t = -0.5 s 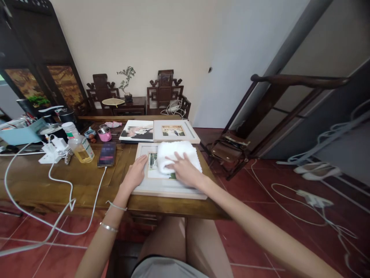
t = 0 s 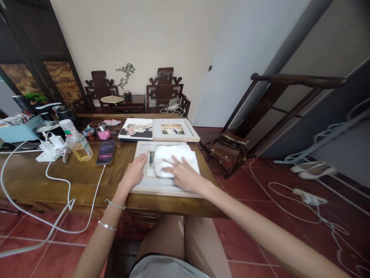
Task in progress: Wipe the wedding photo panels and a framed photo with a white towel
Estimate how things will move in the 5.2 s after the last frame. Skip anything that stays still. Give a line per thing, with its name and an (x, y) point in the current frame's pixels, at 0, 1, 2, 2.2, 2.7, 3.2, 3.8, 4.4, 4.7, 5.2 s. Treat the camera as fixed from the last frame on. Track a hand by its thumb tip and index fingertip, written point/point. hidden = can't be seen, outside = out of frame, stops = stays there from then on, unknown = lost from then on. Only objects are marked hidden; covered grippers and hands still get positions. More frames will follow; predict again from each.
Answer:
white towel: (176, 161) (202, 177) (193, 152) (202, 178) (183, 141) (184, 183) (167, 156) (166, 157) (160, 182) (206, 175)
left hand: (140, 168)/(149, 156) (147, 164)/(150, 156) (139, 167)/(148, 156) (139, 167)/(149, 157) (139, 167)/(149, 157) (140, 167)/(149, 157) (140, 167)/(149, 157) (140, 164)/(147, 155) (142, 162)/(147, 155) (139, 166)/(150, 158)
right hand: (180, 177)/(161, 169) (209, 197)/(183, 191) (199, 164)/(181, 160) (212, 198)/(183, 192) (184, 153)/(171, 145) (195, 201)/(169, 196) (168, 170)/(151, 165) (163, 168)/(150, 163) (147, 199)/(140, 192) (215, 196)/(191, 187)

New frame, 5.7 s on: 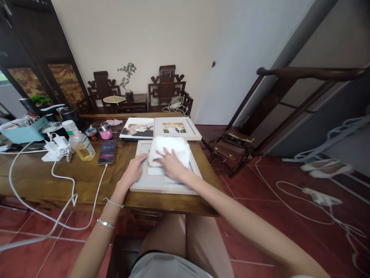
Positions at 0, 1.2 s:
framed garden wedding photo: (165, 164) (157, 124)
left hand: (140, 164)/(150, 157) (127, 131)/(130, 132)

